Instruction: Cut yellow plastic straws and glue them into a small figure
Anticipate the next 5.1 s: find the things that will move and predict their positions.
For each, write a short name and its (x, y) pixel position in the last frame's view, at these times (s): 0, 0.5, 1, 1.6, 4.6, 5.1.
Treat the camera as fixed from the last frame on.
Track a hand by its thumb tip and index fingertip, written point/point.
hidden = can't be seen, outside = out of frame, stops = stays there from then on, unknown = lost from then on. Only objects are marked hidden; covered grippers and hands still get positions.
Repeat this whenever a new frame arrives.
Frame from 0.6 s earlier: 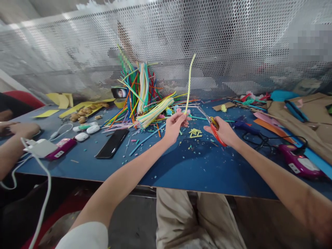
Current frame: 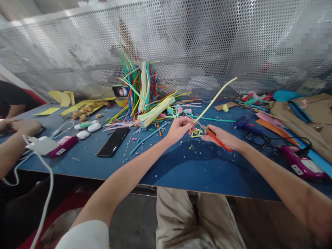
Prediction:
red-handled scissors: (213, 136) (211, 136) (215, 138) (209, 132) (212, 122) (212, 122)
blue hot glue gun: (248, 127) (248, 127) (248, 127) (248, 127) (228, 131) (227, 129)
long yellow straw: (214, 98) (206, 102) (215, 108) (206, 118) stops
left hand: (196, 124)/(196, 126) (196, 124)/(196, 127) (197, 126)/(197, 129) (195, 123)/(196, 125) (200, 129)/(198, 130) (203, 135)/(202, 137)
right hand: (202, 140)/(208, 137) (206, 141)/(208, 137) (206, 142)/(209, 138) (205, 135)/(210, 134) (226, 134)/(223, 141) (226, 131)/(224, 140)

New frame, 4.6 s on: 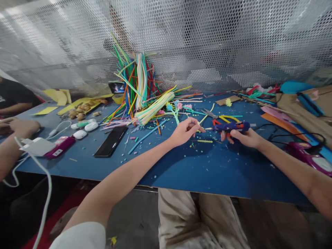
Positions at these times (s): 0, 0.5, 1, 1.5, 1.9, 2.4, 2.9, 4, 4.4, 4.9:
left hand: (201, 127)/(199, 128) (205, 133)/(203, 135) stops

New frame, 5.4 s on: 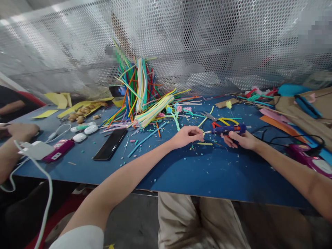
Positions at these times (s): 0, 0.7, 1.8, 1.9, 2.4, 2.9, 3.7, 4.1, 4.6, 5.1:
blue hot glue gun: (230, 129) (238, 120) (252, 126) stops
medium yellow straw piece: (205, 144) (205, 144) (205, 144) (205, 144) (206, 144) (207, 137) (210, 138) stops
short yellow straw piece: (204, 134) (201, 129) (209, 135) (209, 135) (218, 132) (215, 127) (213, 131) (210, 134) (208, 136) (208, 136)
left hand: (205, 137)/(203, 137) (201, 130)/(199, 130) (209, 138)/(210, 136) (209, 137)/(210, 135) (202, 145)/(200, 141) (201, 137)/(199, 136) (207, 140)/(208, 138) (206, 138)/(204, 137) (206, 140)/(205, 138) (206, 141)/(205, 138)
right hand: (229, 133)/(230, 143) (230, 124)/(235, 122) (210, 138)/(209, 139) (211, 138)/(210, 139) (221, 134)/(224, 136) (221, 130)/(217, 129) (215, 133)/(215, 132) (215, 133)/(212, 132) (214, 137)/(209, 135) (214, 137)/(209, 138)

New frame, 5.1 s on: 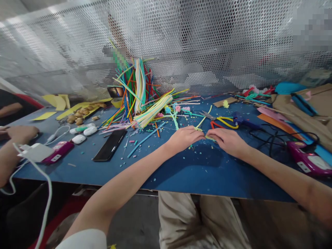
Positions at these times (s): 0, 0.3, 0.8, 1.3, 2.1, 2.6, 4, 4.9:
left hand: (204, 140)/(203, 137) (205, 140)/(203, 138) (203, 138)/(202, 137) (201, 136)/(201, 131) (201, 135)/(203, 128) (203, 137)/(204, 132) (200, 133)/(199, 131) (201, 134)/(201, 132)
right hand: (212, 136)/(207, 137) (212, 137)/(207, 138) (213, 135)/(210, 129) (213, 136)/(211, 136) (212, 137)/(211, 135) (218, 130)/(214, 125) (213, 136)/(205, 122) (210, 138)/(205, 127)

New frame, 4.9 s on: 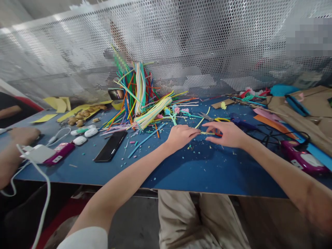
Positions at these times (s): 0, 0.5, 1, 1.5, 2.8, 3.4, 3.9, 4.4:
medium yellow straw piece: (207, 133) (205, 133) (204, 133) (207, 131) (204, 143) stops
short yellow straw piece: (202, 130) (202, 130) (202, 130) (204, 128) (199, 141) stops
left hand: (199, 134)/(199, 133) (199, 135)/(199, 132) (198, 134)/(199, 133) (198, 133)/(199, 132) (201, 147)/(199, 148) (202, 150)/(200, 149) (194, 137)/(193, 138) (197, 134)/(195, 135)
right hand: (208, 138)/(203, 127) (208, 134)/(204, 125) (208, 134)/(204, 125) (211, 131)/(207, 122) (209, 140)/(208, 138) (217, 142)/(219, 143) (210, 136)/(204, 130) (207, 135)/(209, 136)

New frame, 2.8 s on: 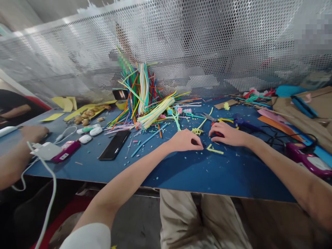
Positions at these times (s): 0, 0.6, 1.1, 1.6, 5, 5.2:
blue hot glue gun: (247, 125) (247, 125) (247, 125) (247, 125) (229, 128) (230, 128)
left hand: (203, 148)/(202, 149) (205, 150)/(202, 149) (197, 137)/(196, 138) (200, 134)/(197, 135) (197, 128)/(196, 127) (197, 128)/(197, 128)
right hand: (212, 141)/(210, 138) (219, 143)/(222, 144) (213, 136)/(207, 130) (210, 135)/(212, 137) (224, 136)/(223, 135) (223, 135)/(222, 134)

